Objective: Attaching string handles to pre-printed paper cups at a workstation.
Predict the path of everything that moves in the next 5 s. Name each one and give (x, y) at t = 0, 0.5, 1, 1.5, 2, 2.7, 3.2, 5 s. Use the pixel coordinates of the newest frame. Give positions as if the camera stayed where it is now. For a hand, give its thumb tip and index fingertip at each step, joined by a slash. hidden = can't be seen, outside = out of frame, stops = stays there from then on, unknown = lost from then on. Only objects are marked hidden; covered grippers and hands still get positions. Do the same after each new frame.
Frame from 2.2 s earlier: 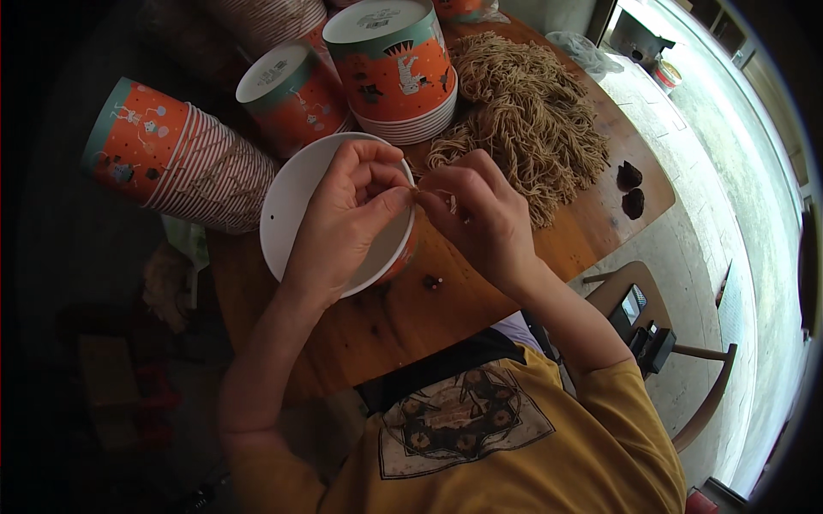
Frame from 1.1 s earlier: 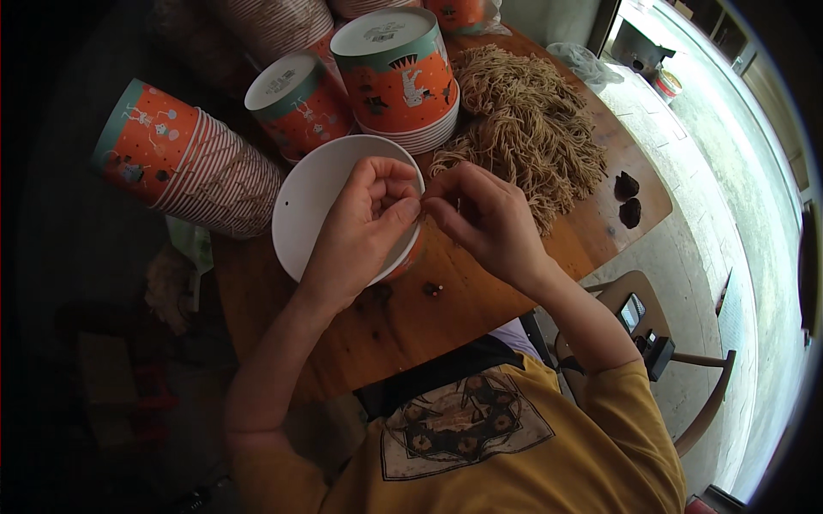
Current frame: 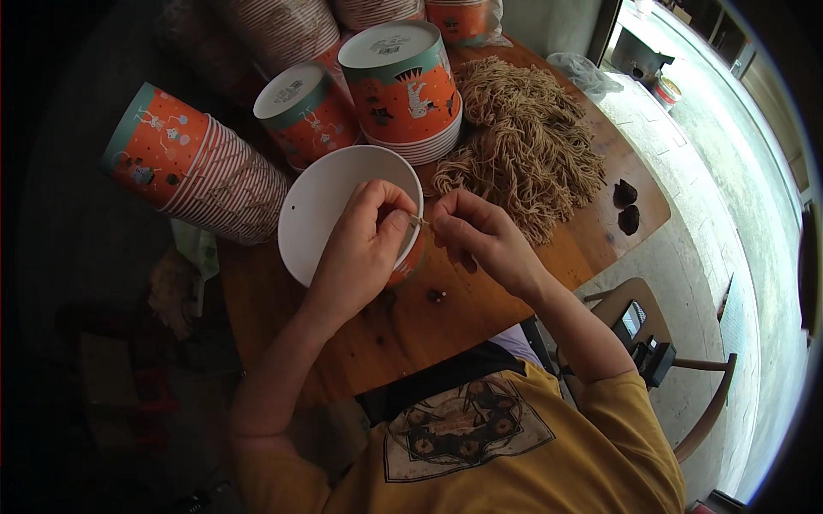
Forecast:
orange printed paper cup: (350, 220) (349, 220) (347, 222) (347, 214) (346, 211) (349, 207) (324, 210) (335, 214)
tan twine string: (422, 221) (420, 222) (423, 230) (431, 234) (400, 247) (336, 254) (380, 175) (333, 192)
left hand: (402, 214)/(404, 210) (405, 212)/(410, 210) (401, 217)/(399, 208) (404, 258)/(391, 245) (414, 270)/(418, 234) (309, 265)/(316, 258) (257, 207)/(260, 215) (334, 240)/(339, 208)
right hand: (438, 218)/(435, 223) (425, 231)/(437, 218) (439, 248)/(445, 230) (461, 247)/(460, 235) (421, 270)/(417, 246) (409, 221)/(378, 238) (579, 165)/(560, 149) (373, 233)/(375, 220)

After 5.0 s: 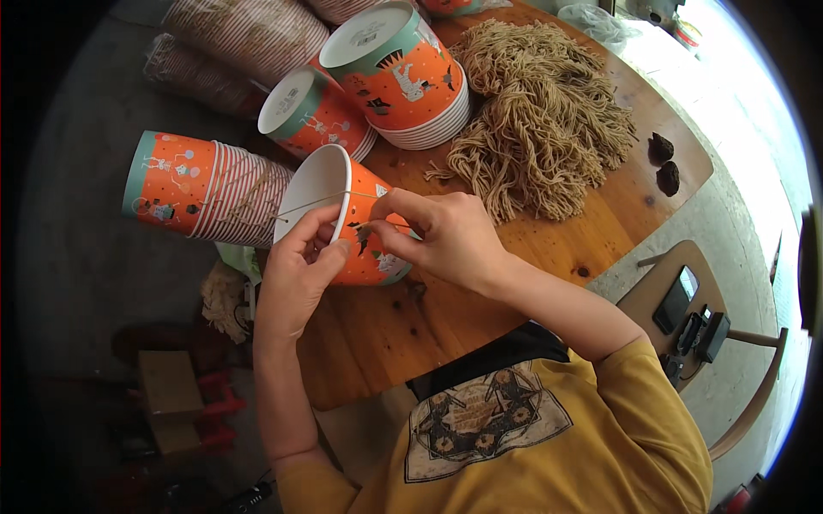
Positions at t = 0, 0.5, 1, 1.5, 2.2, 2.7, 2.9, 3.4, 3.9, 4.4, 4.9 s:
tan twine string: (337, 195) (341, 197) (335, 201) (324, 214) (304, 225) (318, 214) (315, 223) (314, 228) (317, 228) (326, 220) (324, 206)
left hand: (346, 242)/(349, 209) (360, 248)/(357, 206) (370, 249)/(368, 204) (380, 213)/(382, 218) (389, 171)/(395, 173) (402, 187)/(412, 189) (403, 186)/(415, 186) (405, 200)/(410, 185) (412, 216)/(406, 189) (418, 218)/(412, 189) (405, 207)/(400, 180)
right hand: (384, 229)/(385, 216) (392, 222)/(400, 213) (391, 223)/(402, 215) (415, 228)/(416, 210) (386, 173)/(366, 167) (425, 163)/(426, 150) (424, 207)/(433, 194) (427, 207)/(422, 192) (437, 201)/(435, 191) (443, 208)/(436, 195) (424, 209)/(428, 196)

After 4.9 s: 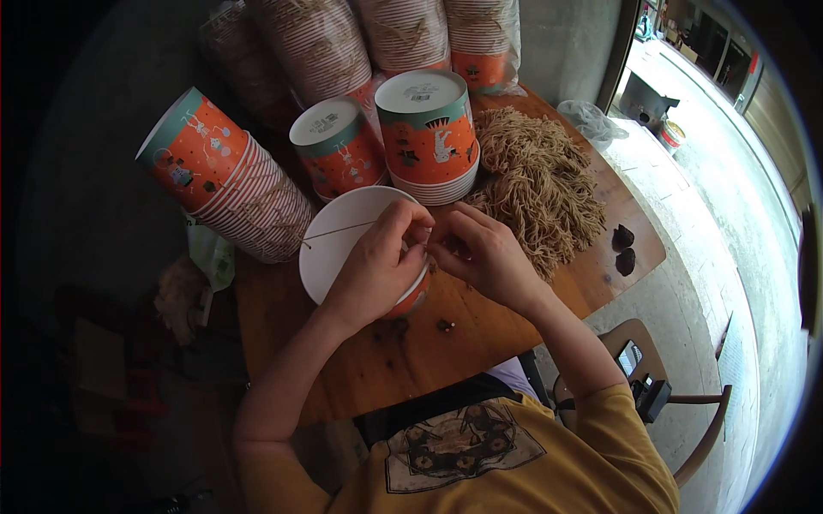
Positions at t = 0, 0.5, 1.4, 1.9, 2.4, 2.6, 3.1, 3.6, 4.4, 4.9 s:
tan twine string: (350, 227) (338, 243) (341, 244) (341, 244) (350, 239) (344, 243) (346, 243) (353, 236) stops
left hand: (419, 248)/(424, 224) (407, 249)/(407, 233) (418, 249)/(419, 243) (416, 250)/(417, 243) (417, 253)/(418, 238) (416, 248)/(417, 239) (426, 243)/(421, 231) (430, 240)/(423, 216) (435, 245)/(434, 218) (427, 244)/(425, 222)
right hand: (436, 253)/(442, 243) (437, 250)/(444, 239) (433, 250)/(438, 240) (432, 253)/(436, 243) (433, 251)/(439, 241) (433, 249)/(440, 240) (440, 246)/(448, 239) (444, 247)/(450, 236) (446, 243)/(449, 236) (454, 233)/(455, 234)

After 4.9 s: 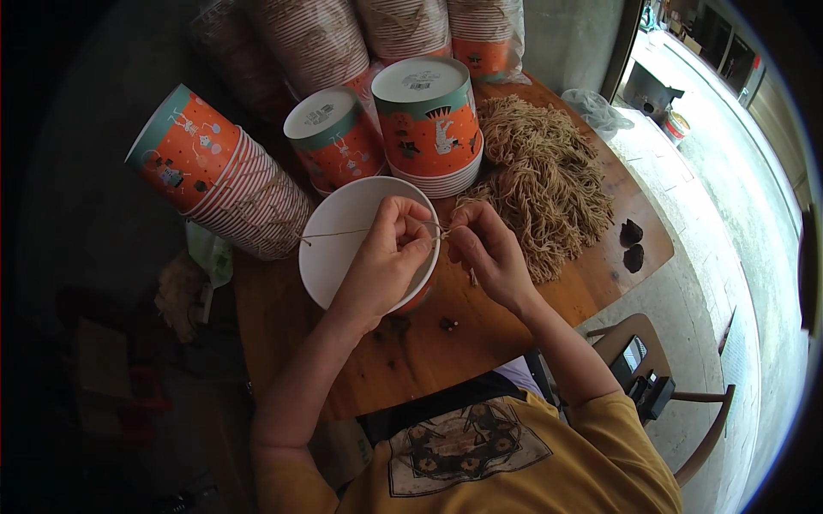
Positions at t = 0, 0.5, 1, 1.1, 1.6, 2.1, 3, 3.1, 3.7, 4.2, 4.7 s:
orange printed paper cup: (368, 245) (371, 244) (371, 244) (371, 243) (372, 243) (372, 240) (363, 242) (390, 258) (166, 86) (176, 147) (182, 144)
tan twine string: (355, 231) (355, 232) (358, 229) (361, 228) (366, 229) (370, 224) (394, 236) (352, 220) hidden hidden hidden
left hand: (428, 240)/(426, 217) (430, 237)/(427, 213) (430, 233)/(429, 219) (426, 232)/(426, 222) (423, 237)/(424, 226) (422, 239)/(425, 224) (422, 269)/(436, 242) (387, 253)/(405, 211) unknown
right hand: (456, 228)/(458, 229) (454, 243)/(454, 221) (456, 246)/(462, 232) (459, 246)/(461, 231) (458, 257)/(459, 239) (478, 260)/(477, 249) (489, 248)/(492, 242) (480, 217)/(481, 206) outside (281, 132)/(292, 78) (299, 128)/(315, 102)

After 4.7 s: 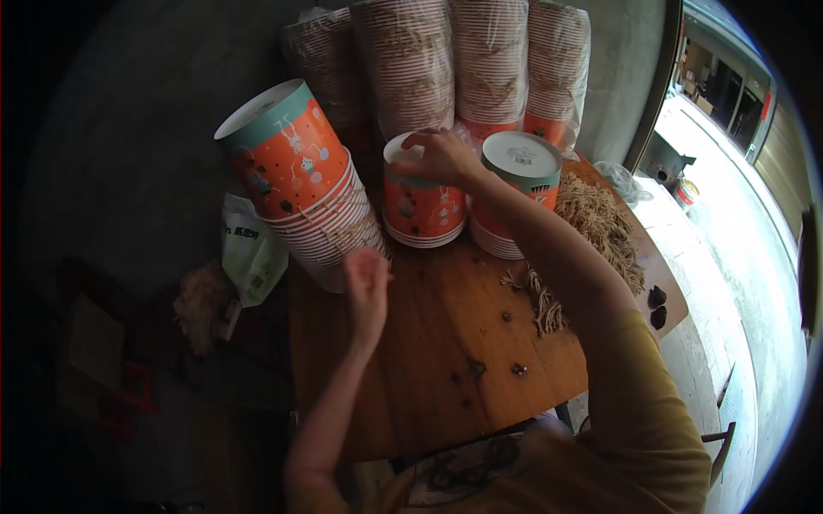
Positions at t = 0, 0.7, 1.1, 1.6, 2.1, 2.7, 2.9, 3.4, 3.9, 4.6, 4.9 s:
orange printed paper cup: (424, 188) (437, 145) (499, 115) (526, 212) (479, 299) (494, 291) stops
orange printed paper cup: hidden (427, 214) (432, 181) stops
tan twine string: hidden hidden hidden hidden hidden (548, 384) (548, 383) (550, 382) (524, 348) (526, 359) (533, 365)
left hand: (374, 258)/(367, 247) (400, 237)/(399, 225) (399, 244)/(393, 236) (478, 262)/(462, 213) (498, 326)/(480, 325) (523, 356)/(520, 333) (542, 445)/(548, 385) (540, 396)/(547, 380) (523, 353)/(542, 321) (520, 359)/(520, 351) (533, 364)/(512, 357)
right hand: (397, 170)/(409, 147) (432, 122)/(442, 102) (552, 106)/(558, 85) (622, 234)/(608, 205) (568, 287)/(572, 283) (501, 492)/(504, 480) (541, 444)/(529, 439) (565, 356)/(559, 352) (531, 359)/(528, 362) (530, 370)/(529, 361) (534, 373)/(534, 364)

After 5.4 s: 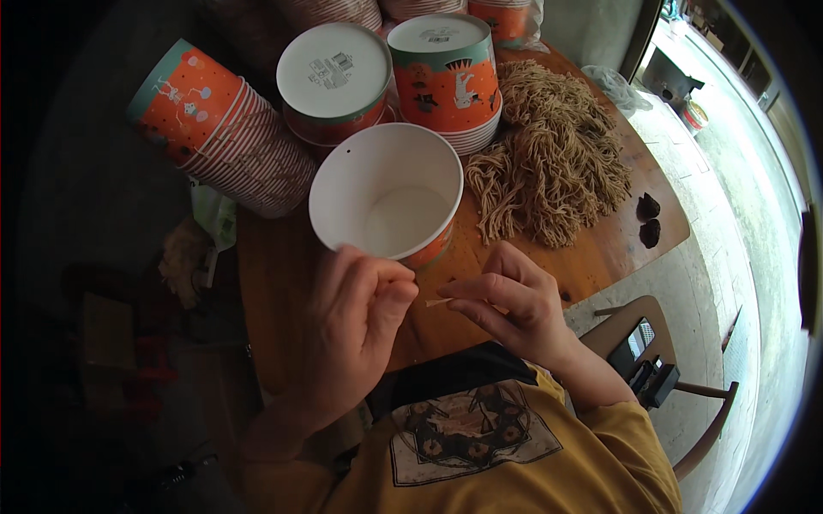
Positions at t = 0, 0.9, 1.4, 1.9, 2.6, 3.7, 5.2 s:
orange printed paper cup: (387, 197) (387, 197) (387, 209) (388, 211) (375, 212) (362, 217) (394, 210)
tan twine string: (438, 302) (445, 308) (439, 248) (439, 245) (439, 242) (446, 212) (465, 215)
left hand: (418, 288)/(405, 282) (426, 313)/(424, 315) (401, 249)/(411, 222) (406, 253)/(419, 218) (426, 230)/(425, 227) (439, 179)/(442, 179) (455, 205)/(464, 196)
right hand: (458, 304)/(449, 290) (451, 312)/(454, 312) (445, 238)/(456, 235) (426, 243)/(446, 235) (442, 240)/(453, 231) (459, 213)/(454, 201) (460, 233)/(468, 226)

